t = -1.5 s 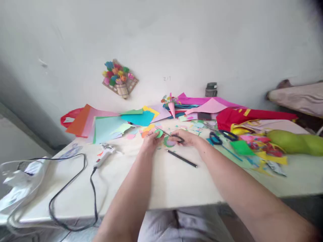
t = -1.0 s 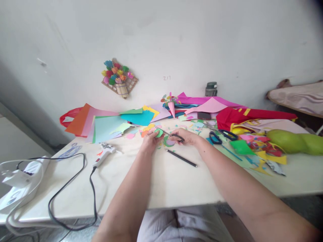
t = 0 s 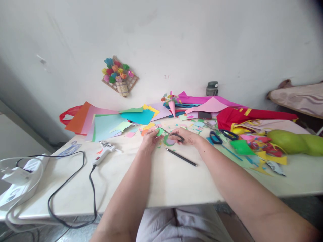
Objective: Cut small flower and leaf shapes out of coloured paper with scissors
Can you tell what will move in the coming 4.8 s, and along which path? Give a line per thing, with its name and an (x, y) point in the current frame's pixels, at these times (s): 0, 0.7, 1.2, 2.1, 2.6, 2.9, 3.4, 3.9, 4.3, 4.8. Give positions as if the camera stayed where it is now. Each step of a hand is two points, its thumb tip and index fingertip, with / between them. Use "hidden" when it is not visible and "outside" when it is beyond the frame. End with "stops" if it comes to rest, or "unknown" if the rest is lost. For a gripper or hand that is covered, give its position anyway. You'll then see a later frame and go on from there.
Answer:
black-handled scissors: (171, 134) (171, 134) (171, 134) (170, 133) (174, 130) (174, 125) (173, 128) (174, 127) (173, 127) (172, 132)
small green paper cutout: (160, 132) (160, 132) (161, 131) (161, 132) (164, 133) (167, 136) (164, 132) (166, 134) (163, 131) (158, 129)
left hand: (160, 130)/(157, 132) (160, 131)/(157, 132) (160, 130)/(156, 132) (161, 130)/(158, 133) (163, 132)/(160, 132) (166, 134)/(164, 133) (166, 133)/(162, 134) (167, 134)/(164, 136) (165, 132)/(162, 133) (161, 129)/(159, 130)
right hand: (169, 139)/(171, 141) (169, 139)/(172, 140) (169, 138)/(175, 139) (169, 138)/(173, 140) (169, 136)/(170, 133) (171, 133)/(170, 128) (170, 133)/(168, 127) (170, 132)/(169, 126) (167, 132)/(168, 127) (168, 138)/(173, 138)

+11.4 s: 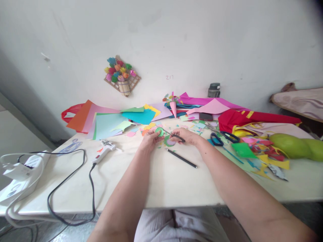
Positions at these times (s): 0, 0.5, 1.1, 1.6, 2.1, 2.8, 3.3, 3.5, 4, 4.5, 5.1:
black-handled scissors: (172, 135) (172, 135) (172, 135) (172, 134) (172, 135) (171, 134) (175, 131) (173, 132) (176, 126) stops
small green paper cutout: (159, 132) (159, 132) (160, 132) (162, 132) (161, 131) (161, 132) (165, 128) (164, 129) (166, 133) stops
left hand: (162, 131)/(160, 132) (161, 130)/(159, 132) (161, 131)/(159, 132) (162, 131)/(159, 133) (161, 130)/(159, 133) (161, 130)/(157, 134) (163, 131)/(161, 132) (164, 132)/(161, 134) (165, 135)/(160, 135) stops
right hand: (171, 139)/(172, 140) (173, 140)/(172, 140) (170, 140)/(171, 140) (169, 140)/(172, 140) (169, 140)/(171, 140) (168, 139)/(171, 140) (169, 136)/(172, 135) (168, 138)/(171, 135) (172, 133)/(172, 127) stops

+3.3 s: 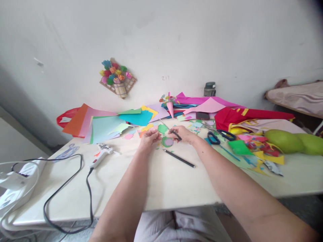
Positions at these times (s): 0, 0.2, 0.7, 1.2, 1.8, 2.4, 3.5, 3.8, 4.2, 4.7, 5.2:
small green paper cutout: (162, 129) (161, 130) (163, 134) (164, 135) (163, 134) (160, 133) (159, 131) (155, 129) stops
right hand: (167, 137)/(169, 135) (165, 139)/(169, 136) (169, 134)/(169, 128) (169, 134)/(168, 128) (168, 133)/(168, 126) (166, 137)/(165, 129) (163, 136)/(168, 132) (163, 138)/(169, 138) (164, 140)/(170, 141) stops

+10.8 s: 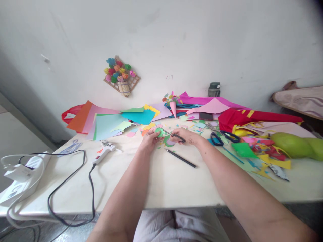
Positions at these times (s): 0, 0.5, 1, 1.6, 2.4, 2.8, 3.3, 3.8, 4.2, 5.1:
black-handled scissors: (172, 135) (172, 135) (172, 135) (171, 135) (173, 133) (174, 127) (174, 129) (173, 131) (173, 134) (171, 134)
left hand: (161, 132)/(158, 133) (161, 131)/(157, 133) (161, 131)/(157, 134) (161, 131)/(157, 134) (162, 132)/(158, 133) (166, 134)/(164, 135) (168, 135)/(164, 136) (164, 131)/(160, 132) (162, 131)/(160, 132) (161, 130)/(159, 130)
right hand: (173, 140)/(175, 140) (171, 140)/(175, 140) (172, 139)/(175, 140) (171, 139)/(173, 140) (169, 139)/(173, 137) (169, 135)/(171, 129) (170, 133)/(170, 127) (167, 136)/(170, 134) (170, 138)/(176, 139) (164, 137)/(171, 139)

